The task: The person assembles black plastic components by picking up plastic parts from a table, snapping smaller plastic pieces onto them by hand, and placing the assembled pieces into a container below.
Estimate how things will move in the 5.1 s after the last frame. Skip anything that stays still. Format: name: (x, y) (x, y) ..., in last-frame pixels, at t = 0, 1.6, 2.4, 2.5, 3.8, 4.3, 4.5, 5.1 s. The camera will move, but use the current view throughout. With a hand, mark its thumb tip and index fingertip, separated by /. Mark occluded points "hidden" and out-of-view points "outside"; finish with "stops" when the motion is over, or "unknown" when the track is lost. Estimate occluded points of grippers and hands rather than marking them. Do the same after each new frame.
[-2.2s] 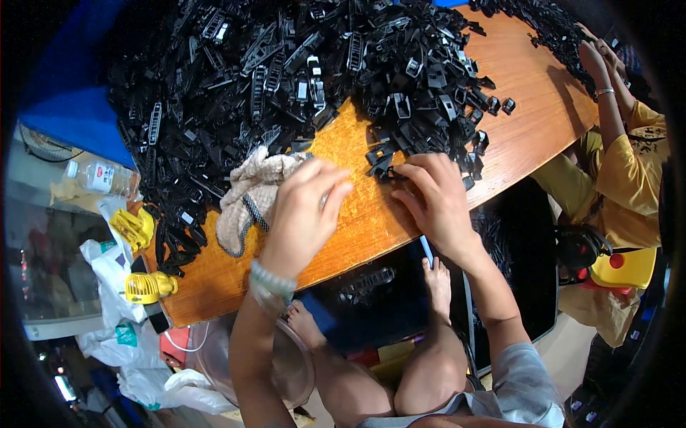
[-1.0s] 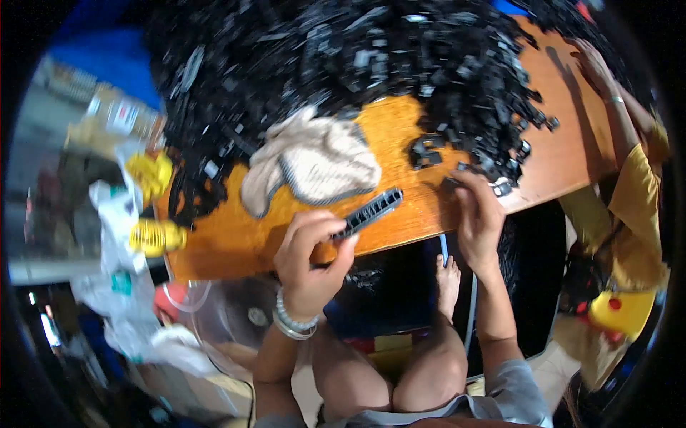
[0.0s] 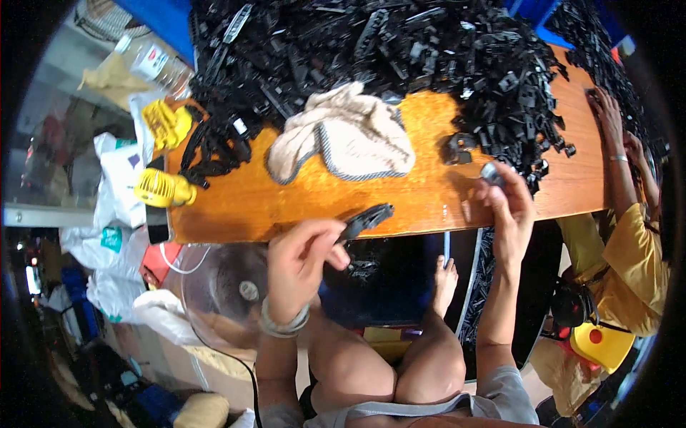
long black plastic part: hidden (452, 94) (387, 169) (372, 177) (346, 205) (390, 201) (392, 196) hidden
small black plastic clip: hidden (449, 175) (456, 178) (460, 177) (485, 171) (411, 203) (415, 194) hidden
left hand: (331, 234)/(337, 226) (443, 101)/(430, 105) (356, 194)/(355, 196) (342, 203)/(341, 204) (329, 210)/(329, 191) (376, 210)/(373, 192) (377, 207)/(377, 192) (417, 165)/(420, 153)
right hand: (489, 185)/(489, 165) (449, 186)/(460, 173) (455, 191)/(456, 167) (460, 191)/(460, 167) (475, 185)/(475, 156) (423, 211)/(419, 187) (423, 210)/(416, 188) (445, 170)/(460, 154)

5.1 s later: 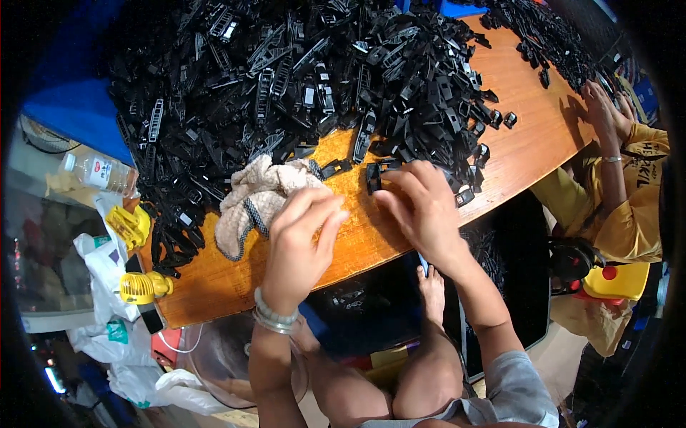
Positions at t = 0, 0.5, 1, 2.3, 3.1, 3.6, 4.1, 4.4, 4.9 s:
long black plastic part: (363, 137) (356, 152) (317, 245) hidden hidden hidden hidden hidden (311, 326)
small black plastic clip: (374, 179) (372, 206) (364, 216) (399, 209) hidden hidden hidden hidden hidden
left hand: (341, 210)/(341, 196) (349, 150)/(344, 153) (303, 260)/(306, 252) (262, 260)/(249, 251) (291, 243)/(274, 212) (293, 246)/(269, 212) (280, 244)/(259, 212) (262, 237)/(249, 212) (249, 234)/(249, 217)
right hand: (376, 200)/(386, 179) (376, 216)/(376, 194) (380, 225)/(385, 209) (403, 225)/(405, 204) (405, 314)/(405, 309) (389, 274)/(390, 279) (425, 265)/(417, 279) (385, 274)/(375, 269) (364, 318)/(341, 317)

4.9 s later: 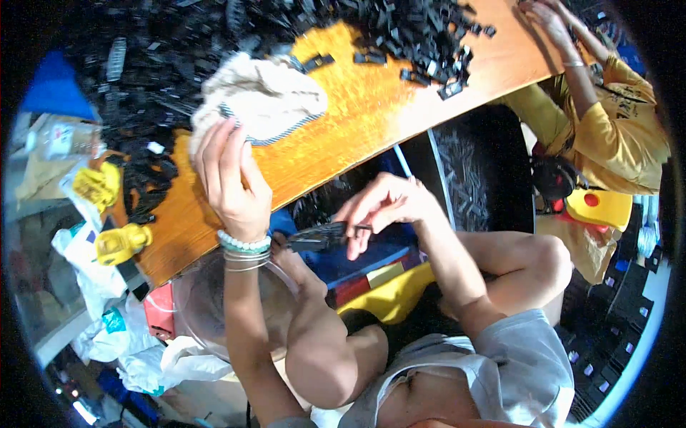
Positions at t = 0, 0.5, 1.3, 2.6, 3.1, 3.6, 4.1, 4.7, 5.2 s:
beige cloth with checkered trim: (259, 98) (259, 98) (259, 98) (259, 98) (259, 98) (259, 98) (259, 98) (259, 98) (275, 107)
long black plastic part: (317, 236) (315, 169) hidden hidden hidden hidden hidden hidden hidden
long black plastic part: hidden hidden hidden (352, 79) (361, 136) (264, 308) (333, 175) (328, 164) hidden
small black plastic clip: hidden hidden hidden (372, 114) (401, 104) (388, 104) (380, 114) (341, 158) hidden
left hand: (236, 140)/(236, 119) (306, 182)/(298, 168) (304, 184)/(286, 161) (347, 94)/(336, 97) (327, 144)/(344, 120) (269, 307)/(267, 307) (313, 200)/(302, 186) (331, 182)/(318, 159) (340, 117)/(343, 102)
right hand: (374, 220)/(348, 222) (356, 151)/(336, 138) (354, 166)/(345, 156) (383, 129)/(386, 107) (406, 118)/(412, 101) (404, 116)/(405, 103) (389, 129)/(387, 111) (358, 168)/(348, 151) (402, 72)/(402, 57)

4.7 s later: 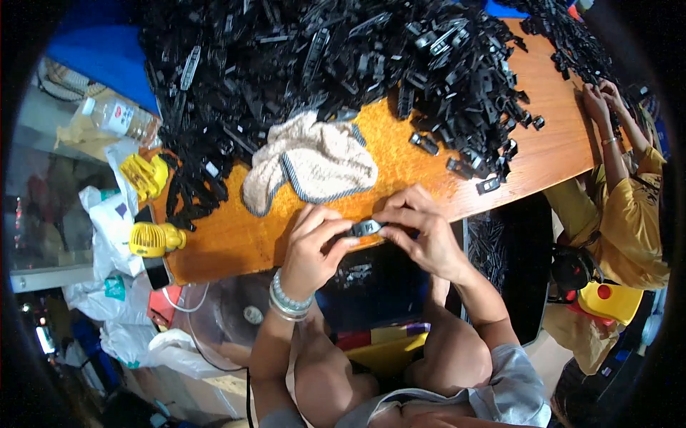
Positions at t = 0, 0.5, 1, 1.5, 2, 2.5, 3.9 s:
beige cloth with checkered trim: (310, 163) (321, 166) (343, 123) (361, 135) stops
long black plastic part: hidden hidden hidden hidden (339, 180) (251, 322) (358, 208)
small black plastic clip: (424, 143) (432, 141) (436, 174) (415, 177) (412, 178) (426, 174) (412, 194)
left hand: (356, 246)/(348, 224) (377, 189)/(382, 175) (403, 108)/(399, 100) (401, 58)/(388, 51) (327, 162)/(318, 170) (246, 309)/(240, 314) (349, 238)/(354, 222)
right hand: (382, 239)/(377, 222) (441, 155)/(443, 142) (437, 188)/(437, 166) (417, 193)/(415, 171) (425, 192)/(418, 171) (444, 177)/(430, 161) (413, 201)/(407, 179)

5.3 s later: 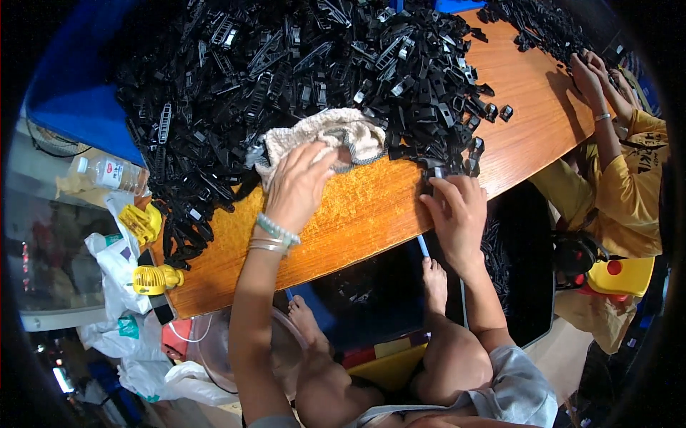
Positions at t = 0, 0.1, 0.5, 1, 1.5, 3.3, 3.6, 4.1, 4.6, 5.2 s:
long black plastic part: hidden hidden hidden (298, 181) (261, 345) hidden hidden hidden hidden hidden
small black plastic clip: (434, 178) (431, 181) (401, 190) (393, 203) (395, 194) hidden hidden hidden hidden hidden
large blue bin of black parts: (241, 45) (241, 45) (241, 45) (241, 45) (241, 45) (241, 45) (241, 45) (241, 45) (251, 29) (237, 42)
left hand: (333, 178)/(337, 159) (334, 170)/(335, 152) (308, 93)/(291, 84) (275, 196)/(284, 197) (254, 350)/(260, 345) (207, 168)/(192, 162) (214, 179)/(204, 176) (152, 172)/(158, 168) (144, 145)/(148, 144) (139, 161)/(143, 160)
right hand: (429, 197)/(435, 185) (420, 196)/(431, 181) (411, 201)/(415, 191) (394, 211)/(385, 190) (398, 206)/(390, 187) (302, 281)/(278, 240) (270, 283)/(239, 240) (372, 121)/(368, 82) outside outside/(410, 0)

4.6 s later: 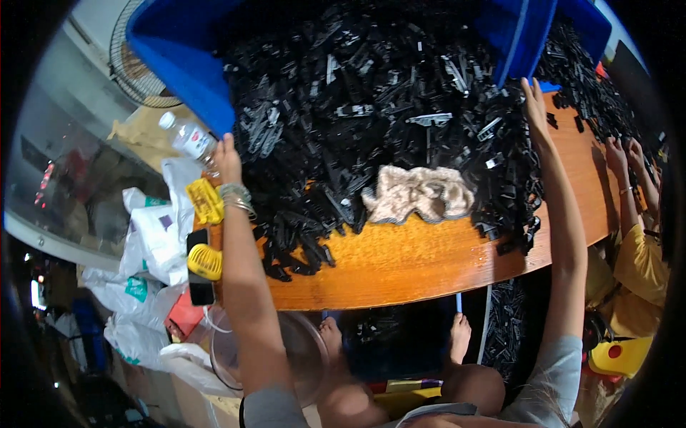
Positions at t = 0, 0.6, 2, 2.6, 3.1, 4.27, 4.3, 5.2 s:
long black plastic part: hidden hidden (270, 287) (297, 284) (365, 268) (386, 278) (388, 279) (404, 302)
small black plastic clip: hidden hidden hidden hidden (489, 242) (400, 277) (401, 278) (418, 302)
large blue bin of black parts: (354, 64) (335, 71) (344, 104) stops
left hand: (215, 137)/(217, 137) (205, 151)/(205, 151) (269, 295)/(263, 289) (287, 285)/(285, 283) (355, 283)/(359, 262) (382, 284)/(380, 271) (382, 285)/(381, 271) (391, 307)/(395, 290)
right hand: (525, 78)/(529, 73) (490, 56)/(484, 72) (379, 289)/(371, 279) (427, 277)/(422, 268) (494, 255)/(493, 238) (402, 290)/(401, 270) (402, 292)/(401, 269) (405, 319)/(407, 296)

